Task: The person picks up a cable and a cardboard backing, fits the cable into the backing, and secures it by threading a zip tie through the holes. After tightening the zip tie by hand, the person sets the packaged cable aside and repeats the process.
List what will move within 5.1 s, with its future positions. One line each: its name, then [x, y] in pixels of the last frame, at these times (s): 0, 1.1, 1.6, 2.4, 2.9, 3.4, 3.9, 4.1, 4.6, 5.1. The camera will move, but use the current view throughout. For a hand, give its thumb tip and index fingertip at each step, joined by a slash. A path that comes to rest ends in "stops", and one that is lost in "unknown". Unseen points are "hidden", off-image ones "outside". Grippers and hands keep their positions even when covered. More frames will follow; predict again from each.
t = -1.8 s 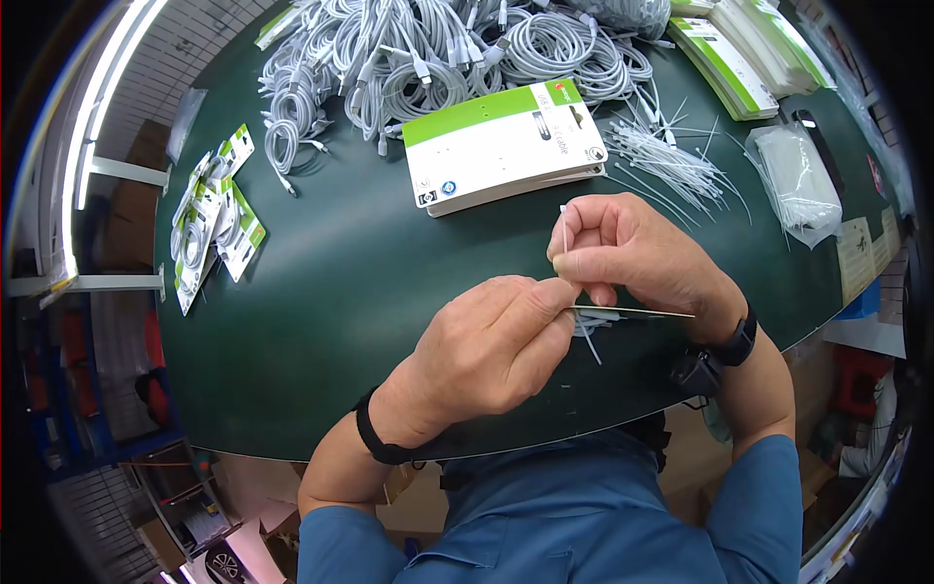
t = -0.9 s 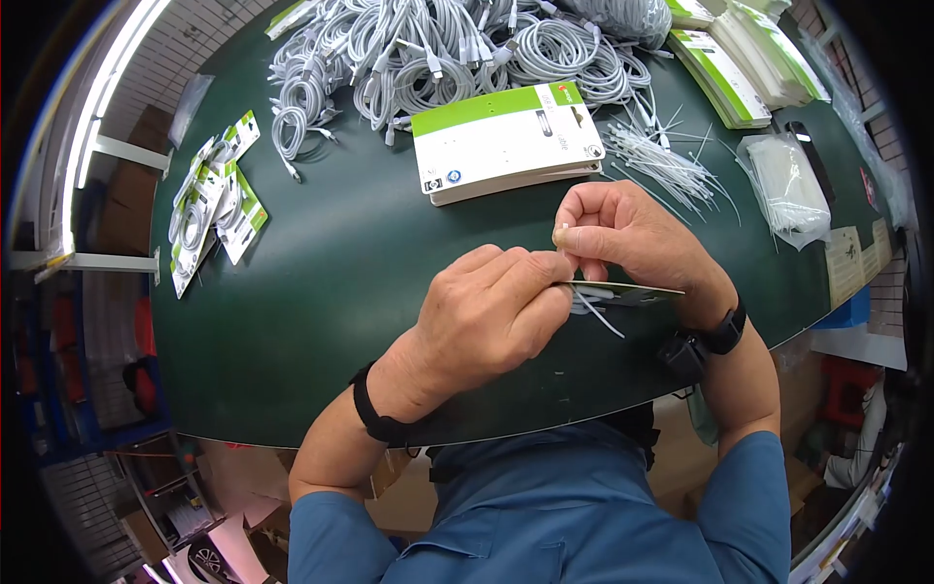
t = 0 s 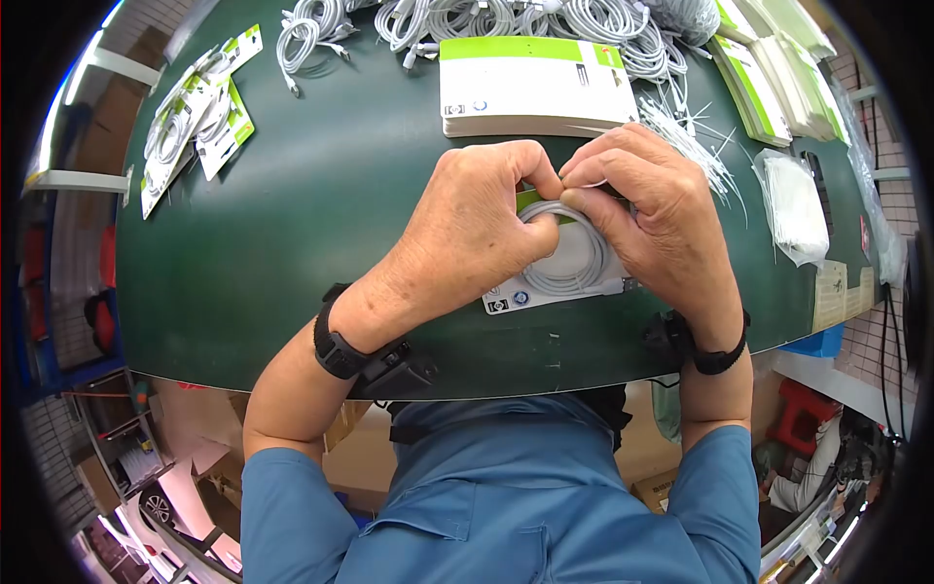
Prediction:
green and white backing card: [572, 248] [578, 257] [574, 246] [568, 226] [558, 227] [556, 230] [559, 237] [559, 239] [619, 227] [653, 278]
coiled white cable: [563, 248] [567, 260] [560, 252] [554, 234] [546, 234] [545, 235] [544, 241] [541, 244] [556, 235] [626, 288]
white zip tie: [581, 185] [566, 159] [577, 237] [569, 221] [565, 217] [564, 219] [554, 207] [551, 207] [548, 213] [577, 211]
left hand: [535, 217]/[540, 199] [537, 230]/[547, 216] [560, 221]/[556, 201] [524, 201]/[547, 181] [515, 200]/[539, 181] [518, 202]/[542, 185] [521, 207]/[543, 191] [525, 212]/[543, 192] [524, 207]/[551, 182] [569, 267]/[600, 273]
right hand: [572, 194]/[580, 186] [561, 176]/[563, 165] [577, 238]/[549, 220] [588, 253]/[582, 246] [574, 242]/[585, 249] [573, 241]/[583, 243] [563, 249]/[561, 245] [562, 257]/[557, 248] [678, 130]/[663, 130] [600, 241]/[606, 253]

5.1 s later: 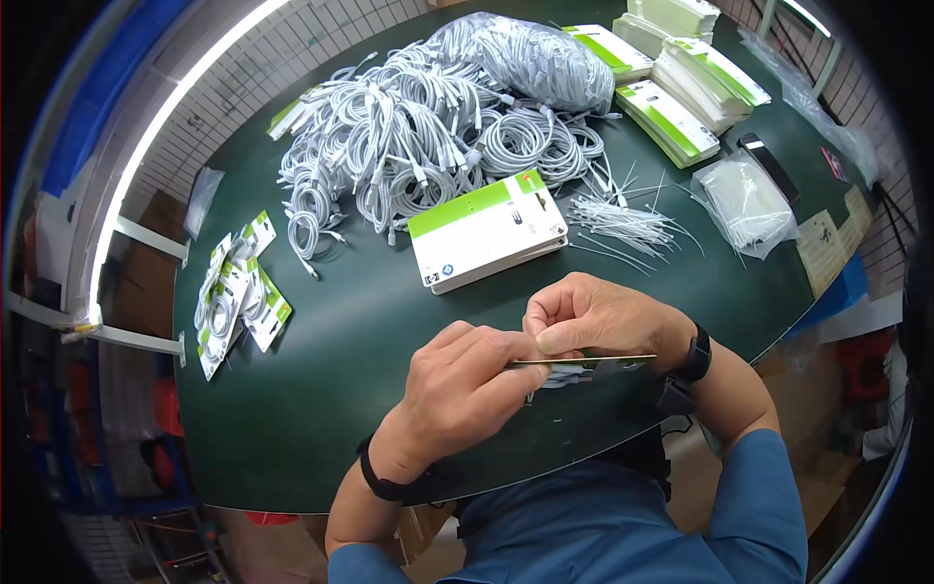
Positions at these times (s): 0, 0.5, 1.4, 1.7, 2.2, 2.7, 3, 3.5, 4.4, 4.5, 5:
green and white backing card: [581, 361] [581, 349] [510, 296] [507, 303] [508, 299] [505, 269] [507, 267] [523, 302] [501, 269] [505, 268] [484, 277]
coiled white cable: [562, 375] [563, 364] [500, 325] [502, 329] [498, 332] [496, 303] [491, 298] [524, 322] [516, 272] [520, 269] [496, 288]
white zip tie: [521, 333] [542, 322] [484, 303] [483, 297] [483, 288] [482, 277] [474, 278] [502, 269] [554, 253] [557, 251] [529, 279]
left hand: [523, 374]/[533, 374] [532, 369]/[562, 344] [480, 313]/[463, 262] [490, 313]/[473, 270] [495, 307]/[474, 281] [488, 286]/[470, 279] [484, 282]/[466, 274] [516, 299]/[517, 284] [490, 279]/[473, 252] [487, 275]/[485, 257] [469, 288]/[465, 255]
right hand: [537, 350]/[548, 355] [532, 297]/[546, 308] [549, 278]/[559, 254] [515, 313]/[497, 295] [507, 320]/[481, 310] [521, 279]/[513, 263] [519, 286]/[516, 255] [535, 299]/[505, 255] [531, 267]/[532, 215] [530, 270]/[531, 219] [611, 237]/[618, 230]

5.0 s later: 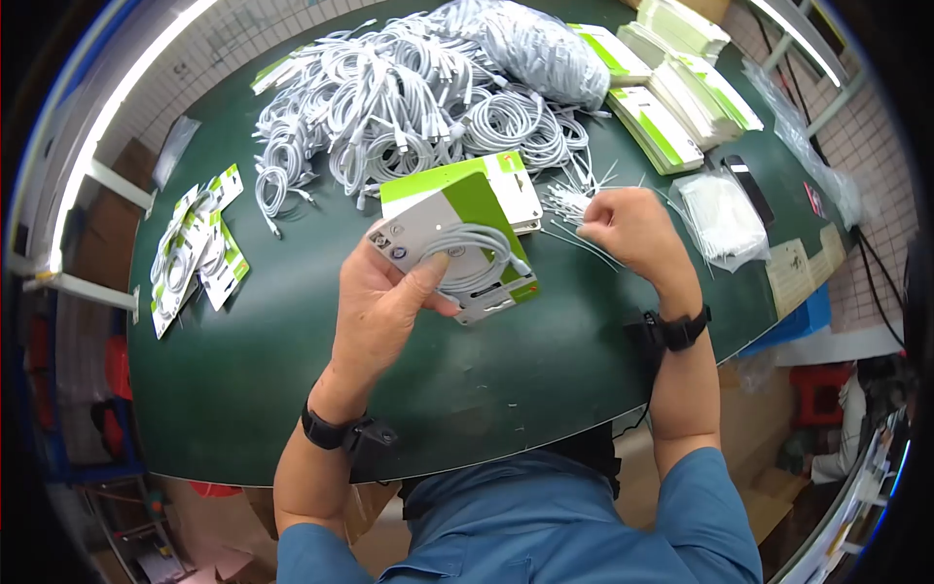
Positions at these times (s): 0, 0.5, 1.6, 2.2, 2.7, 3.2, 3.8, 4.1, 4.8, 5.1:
green and white backing card: [457, 247] [448, 251] [403, 229] [407, 233] [412, 235] [427, 272] [493, 309] [476, 298] [490, 279] [478, 267]
coiled white cable: [467, 260] [460, 256] hidden hidden hidden hidden [495, 316] [476, 299] [486, 283] [490, 269]
white zip tie: [502, 254] [492, 249] [369, 193] [371, 202] [385, 202] [400, 237] hidden hidden hidden hidden
white zip tie: hidden [582, 236] [550, 233] [533, 308] [533, 301] [530, 322] [495, 210] [478, 284] [501, 290] [504, 302]
left hand: [440, 255]/[439, 223] [433, 244]/[439, 226] [425, 270]/[407, 234] [421, 276]/[408, 270] [441, 286]/[416, 277] [452, 328]/[442, 315] [469, 270]/[477, 257] [451, 239]/[463, 226] [476, 263]/[475, 227] [462, 255]/[462, 212]
right hand: [586, 227]/[594, 222] [581, 232]/[587, 229] [544, 231]/[545, 221] [508, 321]/[524, 301] [501, 308]/[511, 294] [506, 334]/[506, 318] [573, 222]/[580, 183] [503, 295]/[484, 287] [498, 285]/[503, 283] [492, 321]/[512, 323]

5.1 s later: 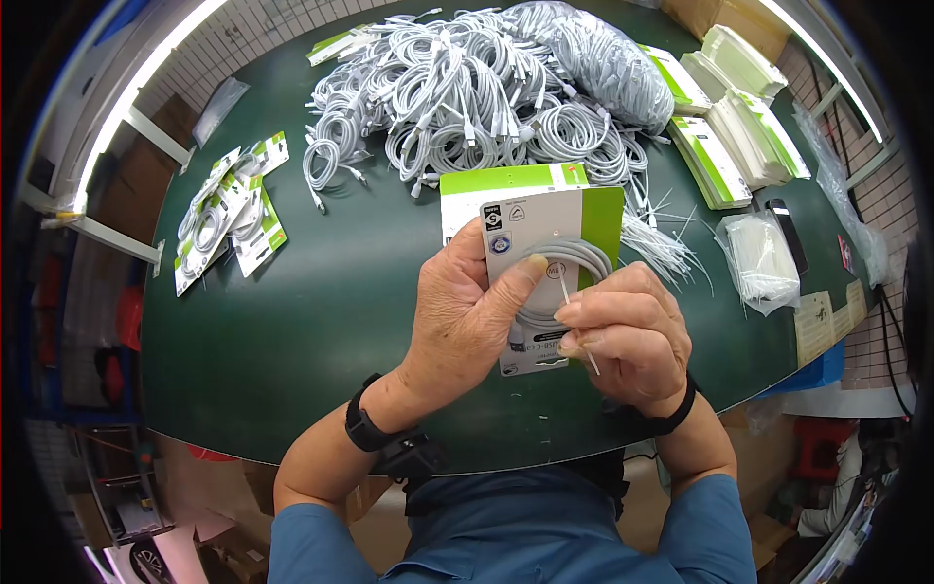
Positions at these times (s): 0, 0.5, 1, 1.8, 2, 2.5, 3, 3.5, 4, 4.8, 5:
green and white backing card: [550, 277] [551, 282] [555, 290] [560, 304] [560, 299] [560, 299] [560, 299] [557, 298] [552, 302] [581, 328] [577, 335]
coiled white cable: [562, 282] [562, 283] [564, 285] [561, 306] [562, 301] [561, 301] [561, 302] [554, 305] [561, 304] [578, 338] [572, 343]
white zip tie: [575, 318] [566, 331] [562, 337] [574, 282] [577, 293] [579, 299] [576, 296] [565, 281] [569, 279] [595, 270] [582, 272]
left hand: [538, 264]/[540, 219] [538, 262]/[547, 221] [543, 268]/[547, 228] [551, 280]/[553, 236] [548, 278]/[550, 232] [549, 278]/[549, 234] [551, 276]/[549, 243] [557, 283]/[554, 249] [556, 289]/[555, 243] [582, 324]/[579, 292] [586, 331]/[574, 298]
right hand: [557, 335]/[583, 340] [540, 359]/[571, 353] [545, 334]/[563, 331] [588, 276]/[584, 258] [589, 299]/[584, 284] [586, 297]/[586, 287] [582, 289]/[586, 282] [581, 285]/[575, 275] [614, 266]/[620, 244] [593, 248]/[597, 255] [579, 255]/[590, 258]

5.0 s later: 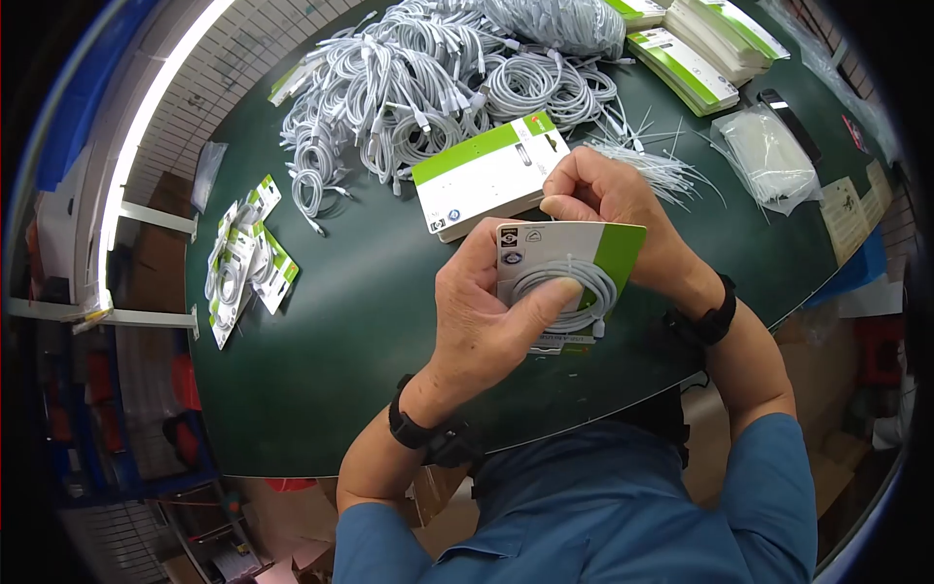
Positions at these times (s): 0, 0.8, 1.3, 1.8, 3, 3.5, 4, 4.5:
green and white backing card: [566, 285] [514, 249] [524, 249] [531, 253] [252, 225] [229, 288] stops
coiled white cable: [565, 295] [520, 244] [526, 242] [532, 243] [234, 226] [226, 284] stops
white zip tie: [556, 219] [529, 215] [510, 212] [508, 211] hidden hidden hidden hidden
coiled white cable: [308, 193] [308, 193] [308, 193] [308, 193] [308, 193] [306, 194] [277, 212] [455, 171]
left hand: [567, 280]/[546, 249] [489, 209]/[463, 190] [496, 215]/[473, 192] [507, 225]/[482, 192] [205, 258]/[211, 259] [313, 233]/[308, 206] [285, 210]/[283, 219] [423, 195]/[447, 158]
right hand: [547, 203]/[561, 203] [523, 232]/[528, 202] [525, 223]/[524, 198] [526, 217]/[519, 195] [533, 237]/[516, 210] [519, 262]/[510, 252] [523, 262]/[517, 256] [521, 250]/[496, 254]

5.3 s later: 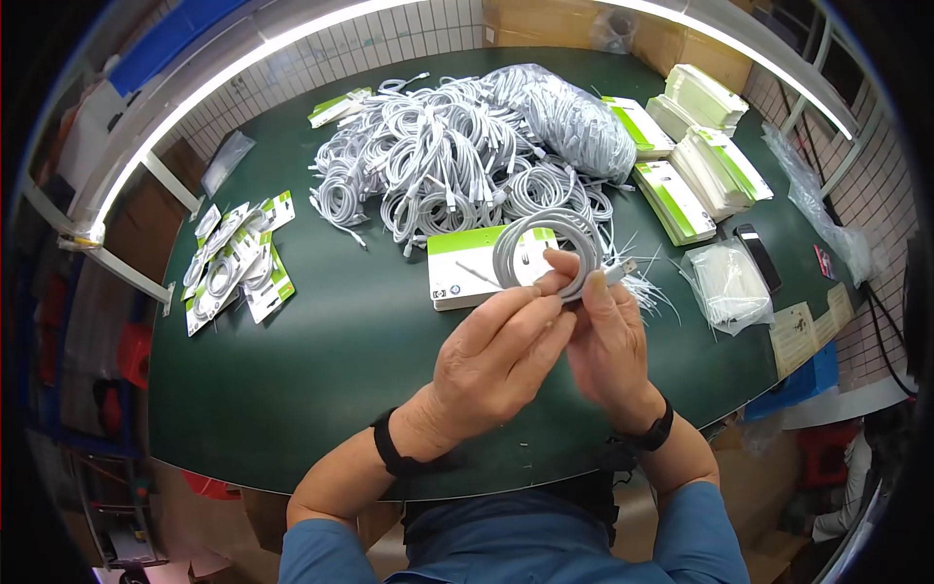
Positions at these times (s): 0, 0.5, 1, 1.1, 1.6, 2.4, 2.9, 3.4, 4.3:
coiled white cable: [547, 255] [506, 273] [475, 309] [475, 315] [480, 346] [493, 323] [521, 285] [515, 305] [528, 329]
left hand: [542, 340]/[567, 306] [457, 272]/[499, 256] [420, 276]/[460, 254] [435, 283]/[472, 271] [480, 322]/[500, 310] [490, 315]/[449, 243] [559, 360]/[572, 282] [528, 348]/[548, 335] [506, 385]/[538, 375]
right hand: [602, 269]/[550, 253] [538, 268]/[507, 257] [527, 282]/[484, 275] [524, 291]/[485, 294] [508, 336]/[504, 368] [512, 329]/[507, 354] [553, 290]/[533, 308] [554, 308]/[532, 264] [559, 378]/[556, 351]

